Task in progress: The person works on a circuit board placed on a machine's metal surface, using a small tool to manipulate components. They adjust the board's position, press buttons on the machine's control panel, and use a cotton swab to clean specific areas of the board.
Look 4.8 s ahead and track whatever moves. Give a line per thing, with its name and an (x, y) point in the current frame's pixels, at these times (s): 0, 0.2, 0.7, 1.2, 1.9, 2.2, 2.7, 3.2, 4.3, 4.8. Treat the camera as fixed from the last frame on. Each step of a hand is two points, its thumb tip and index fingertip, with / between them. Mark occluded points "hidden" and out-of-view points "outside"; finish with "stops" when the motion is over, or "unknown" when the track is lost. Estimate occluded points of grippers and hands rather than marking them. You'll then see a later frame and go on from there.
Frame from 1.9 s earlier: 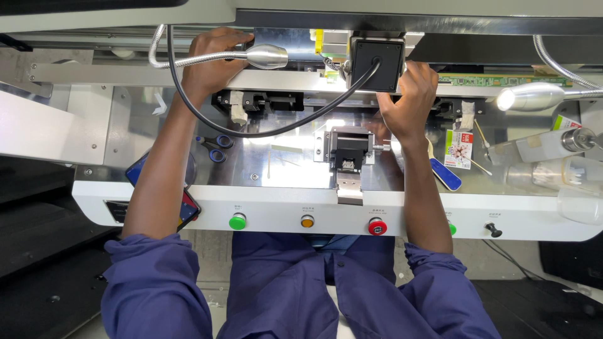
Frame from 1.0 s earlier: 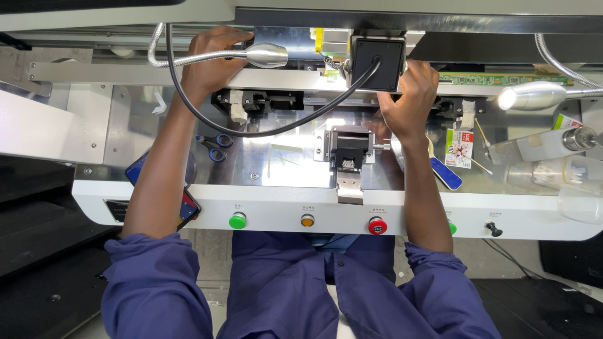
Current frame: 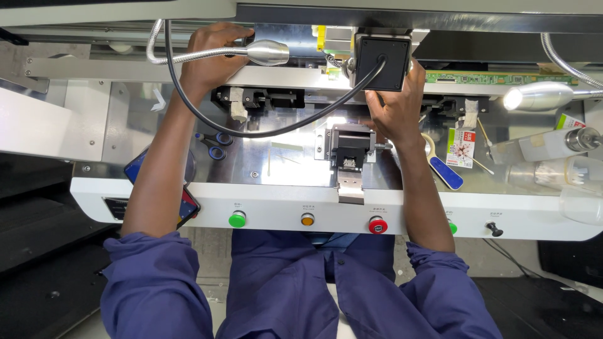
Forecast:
right hand: (373, 87)/(378, 93) (373, 85)/(375, 89) (374, 87)/(374, 92) (388, 84)/(388, 72) (387, 83)/(387, 74) (388, 83)/(388, 68) (389, 84)/(387, 73) (389, 84)/(390, 77) (370, 90)/(380, 104) (366, 89)/(374, 104)

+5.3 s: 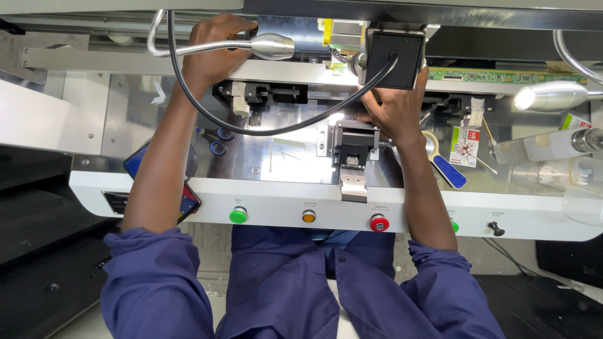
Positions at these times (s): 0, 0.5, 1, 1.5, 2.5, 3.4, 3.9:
left hand: (253, 47)/(256, 23) (249, 48)/(256, 24) (249, 48)/(256, 24) (252, 48)/(256, 23) (340, 75)/(330, 80) (333, 76)/(331, 80) (335, 79)/(335, 77)
right hand: (366, 86)/(376, 99) (367, 86)/(374, 97) (364, 87)/(380, 107) (367, 85)/(377, 101) (363, 85)/(375, 84) (396, 85)/(398, 90) (378, 85)/(388, 85)

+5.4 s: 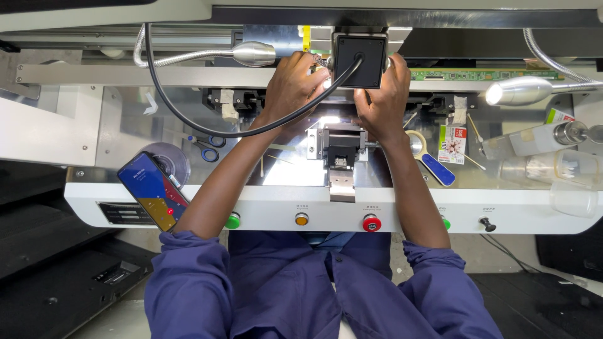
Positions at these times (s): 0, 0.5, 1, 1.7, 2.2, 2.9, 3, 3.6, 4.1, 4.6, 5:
left hand: (322, 77)/(319, 77) (321, 83)/(322, 79) (318, 92)/(320, 79) (303, 221)/(296, 214) (305, 220)/(296, 218) stops
right hand: (363, 85)/(369, 77) (366, 84)/(376, 93) (368, 81)/(376, 88) (397, 61)/(390, 53) (425, 24)/(421, 38) (416, 24)/(409, 47) (419, 24)/(411, 48) (425, 24)/(412, 43) (420, 26)/(414, 41) (421, 28)/(422, 44) (418, 30)/(424, 47)

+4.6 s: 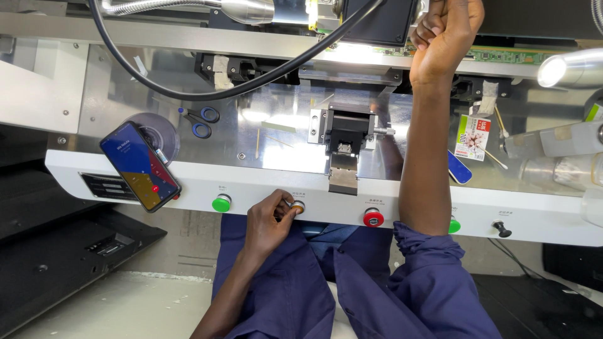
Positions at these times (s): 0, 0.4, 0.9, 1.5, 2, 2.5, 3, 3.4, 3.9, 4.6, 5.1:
left hand: (300, 208)/(292, 205) (300, 208)/(292, 204) (300, 208)/(292, 205) (301, 208)/(292, 205) (299, 207)/(292, 205) (299, 207)/(292, 205) (270, 96)/(274, 95) (291, 21)/outside (295, 15)/outside stops
right hand: outside/(450, 12) outside/(451, 15) outside/(452, 15) outside/(455, 12) outside/(452, 11) outside/(449, 23) outside/(436, 16) (403, 18)/(405, 5) (407, 18)/(408, 22) (412, 17)/(409, 23) (413, 15)/(412, 22)

